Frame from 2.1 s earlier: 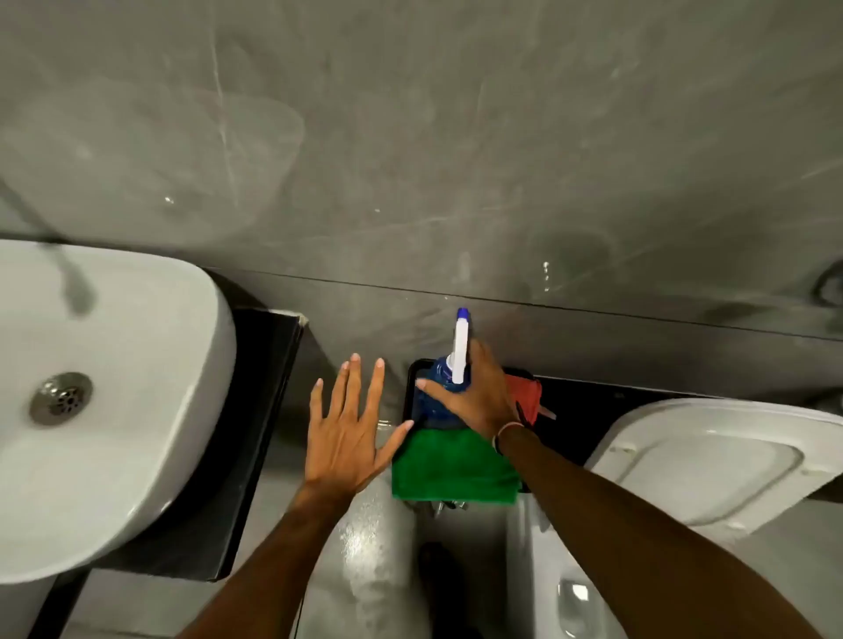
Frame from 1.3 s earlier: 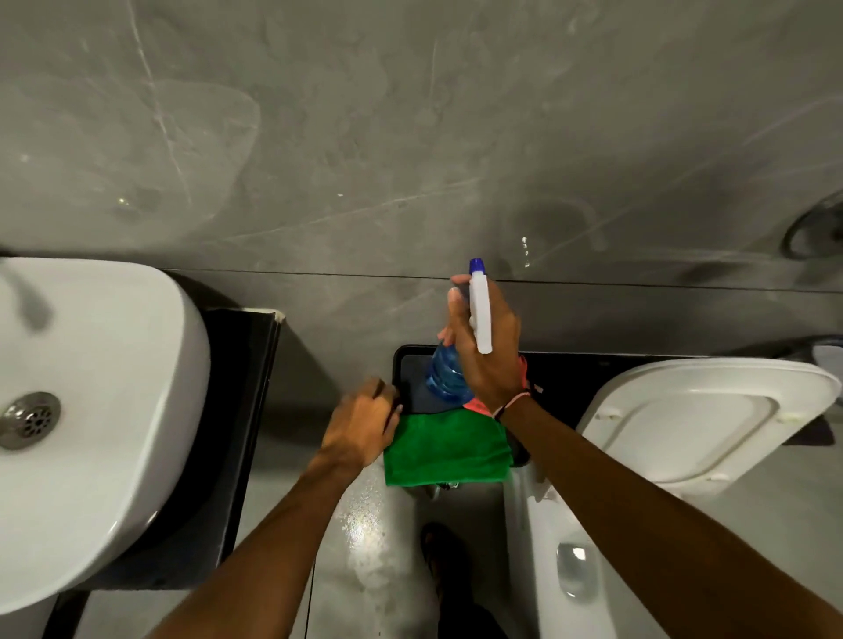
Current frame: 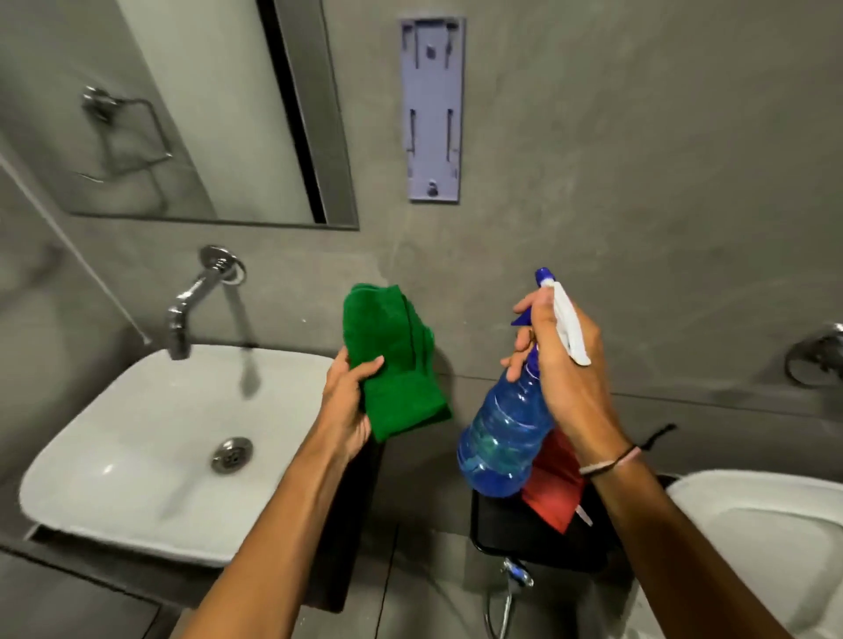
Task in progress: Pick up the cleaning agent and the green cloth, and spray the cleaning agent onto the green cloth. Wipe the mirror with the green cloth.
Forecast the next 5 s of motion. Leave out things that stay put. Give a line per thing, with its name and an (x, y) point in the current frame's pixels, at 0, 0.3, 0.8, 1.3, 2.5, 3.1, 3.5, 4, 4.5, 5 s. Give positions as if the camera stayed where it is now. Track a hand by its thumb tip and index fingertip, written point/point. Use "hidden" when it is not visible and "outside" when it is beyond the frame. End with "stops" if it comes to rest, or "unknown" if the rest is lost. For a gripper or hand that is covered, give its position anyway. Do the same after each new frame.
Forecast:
blue spray bottle with white trigger head: (515, 411) (409, 542) (343, 576) (328, 591) outside (507, 549) (531, 472) (519, 468) (509, 442) (511, 437)
green cloth: (394, 361) (334, 363) (294, 355) (287, 329) (267, 317) (328, 344) (368, 387) (382, 392) (381, 387) (388, 372)
left hand: (389, 368)/(386, 336) (319, 357)/(331, 338) (272, 333)/(318, 323) (262, 309)/(300, 296) (235, 296)/(276, 278) (303, 324)/(334, 309) (343, 371)/(363, 358) (358, 380)/(368, 369) (358, 377)/(371, 365) (360, 359)/(385, 342)
right hand: (540, 286)/(514, 320) (443, 349)/(420, 380) (323, 351)/(349, 415) (314, 344)/(349, 415) (363, 371)/(384, 432) (469, 400)/(469, 425) (521, 417)/(521, 429) (506, 437)/(511, 445) (487, 421)/(501, 417) (499, 437)/(541, 401)

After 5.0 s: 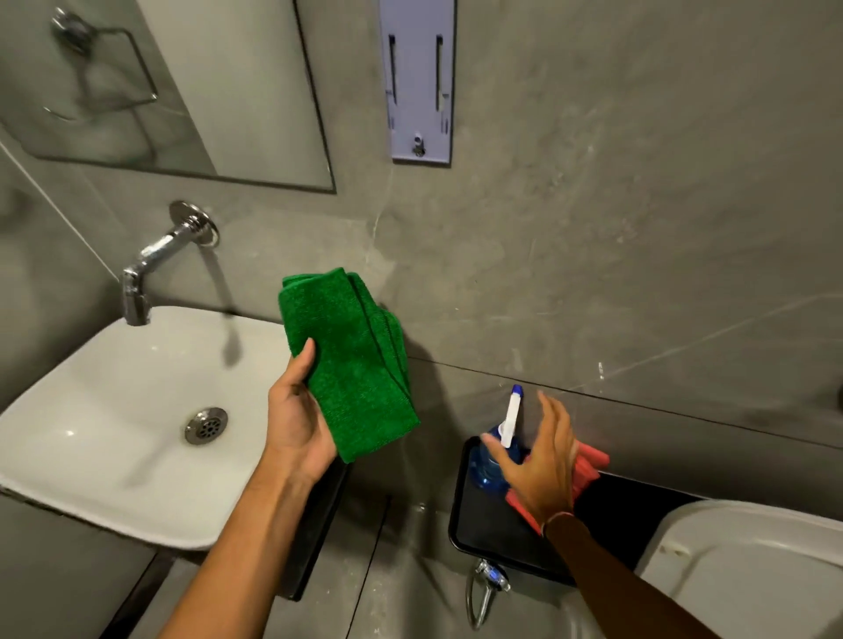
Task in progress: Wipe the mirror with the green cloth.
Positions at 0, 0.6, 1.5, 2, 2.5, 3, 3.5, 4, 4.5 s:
green cloth: (350, 362) (66, 167) outside hidden hidden outside outside outside (64, 134)
left hand: (322, 344)/(355, 326) outside outside unknown
right hand: (483, 438)/(536, 401) (81, 88)/(128, 61) outside unknown

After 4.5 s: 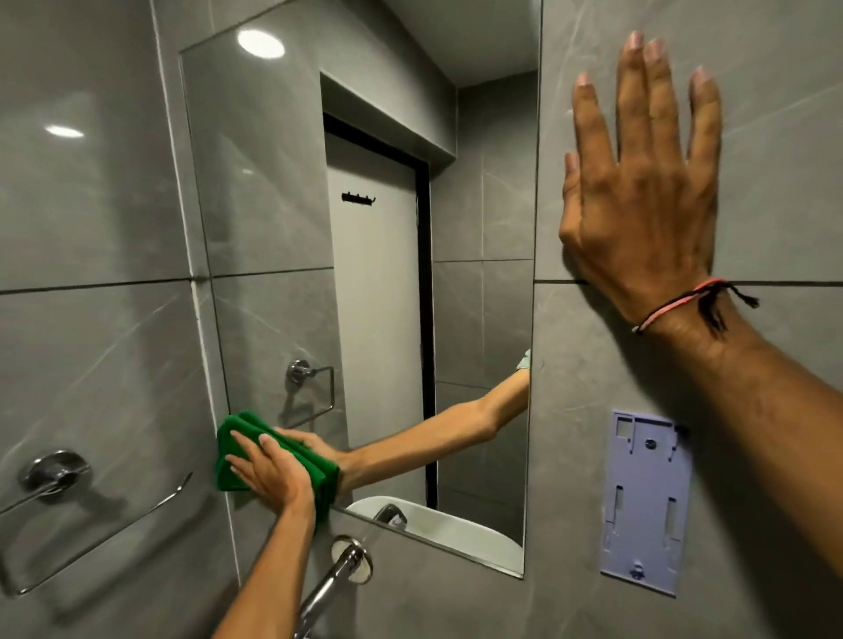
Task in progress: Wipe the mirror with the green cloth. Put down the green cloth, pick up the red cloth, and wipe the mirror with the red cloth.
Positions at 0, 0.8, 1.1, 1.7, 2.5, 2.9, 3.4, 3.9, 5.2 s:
green cloth: (274, 464) (448, 191) (367, 30) (267, 331) (438, 414) (504, 425) outside outside outside
left hand: (260, 438)/(235, 436) (497, 176)/(475, 110) outside (280, 303)/(246, 282) (435, 420)/(389, 368) (454, 459)/(450, 431) outside outside outside
right hand: (576, 149)/(602, 58) (624, 150)/(611, 61) (565, 145)/(585, 69) (552, 149)/(581, 69) (459, 358)/(472, 325) (588, 372)/(583, 348) outside outside outside

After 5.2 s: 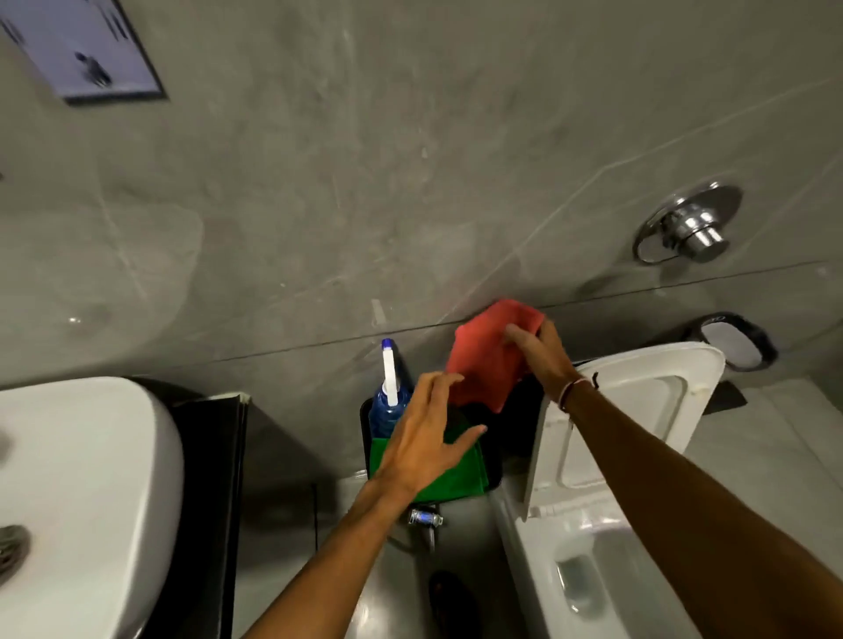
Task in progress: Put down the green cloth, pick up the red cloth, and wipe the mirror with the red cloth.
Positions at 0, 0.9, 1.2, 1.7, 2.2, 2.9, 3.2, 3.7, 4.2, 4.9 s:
red cloth: (491, 353) hidden outside outside outside hidden hidden hidden hidden hidden

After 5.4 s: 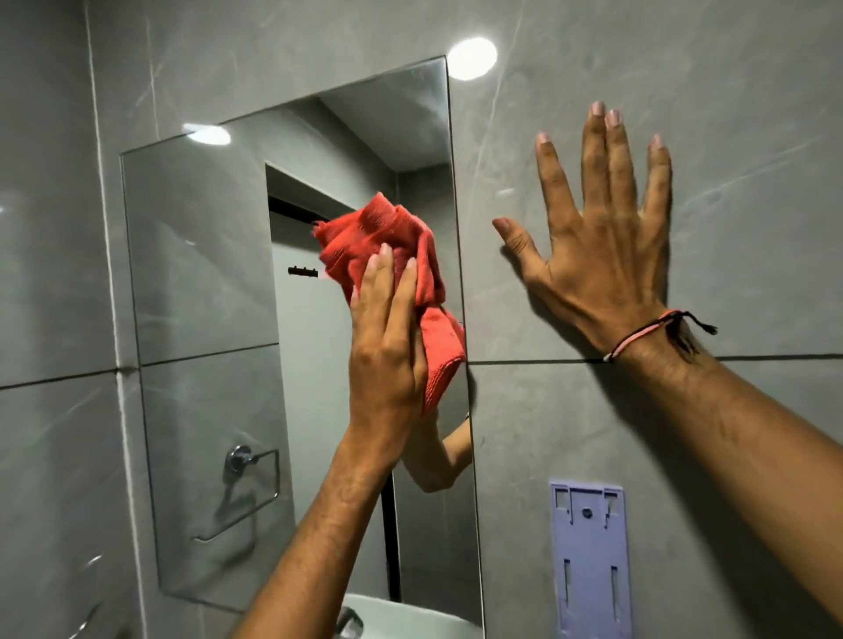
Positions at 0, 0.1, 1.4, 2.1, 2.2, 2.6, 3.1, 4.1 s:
red cloth: (395, 292) (402, 354) (240, 614) (201, 549) (186, 501) (180, 268) (352, 357) (416, 484)
left hand: (415, 313)/(402, 261) (416, 381)/(412, 332) (249, 595)/(216, 588) (181, 543)/(167, 520) (169, 491)/(158, 471) (183, 251)/(171, 224) (377, 382)/(377, 329) (443, 517)/(424, 462)
right hand: (503, 217)/(556, 125) (500, 215)/(554, 122) (424, 416)/(441, 331) (416, 422)/(438, 329) (414, 425)/(436, 330) (412, 428)/(439, 329) (420, 406)/(463, 316) (447, 426)/(463, 380)

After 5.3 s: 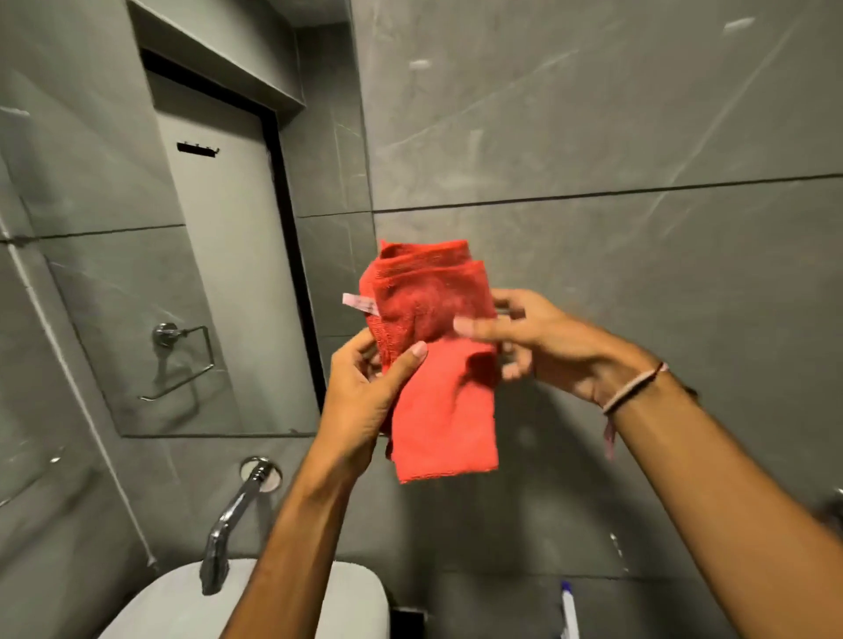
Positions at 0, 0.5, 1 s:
red cloth: (435, 362) (579, 493) outside
left hand: (427, 350)/(422, 329) (563, 468)/(574, 449) (671, 597)/(667, 618)
right hand: (453, 337)/(442, 318) (613, 451)/(610, 445) outside/(673, 626)

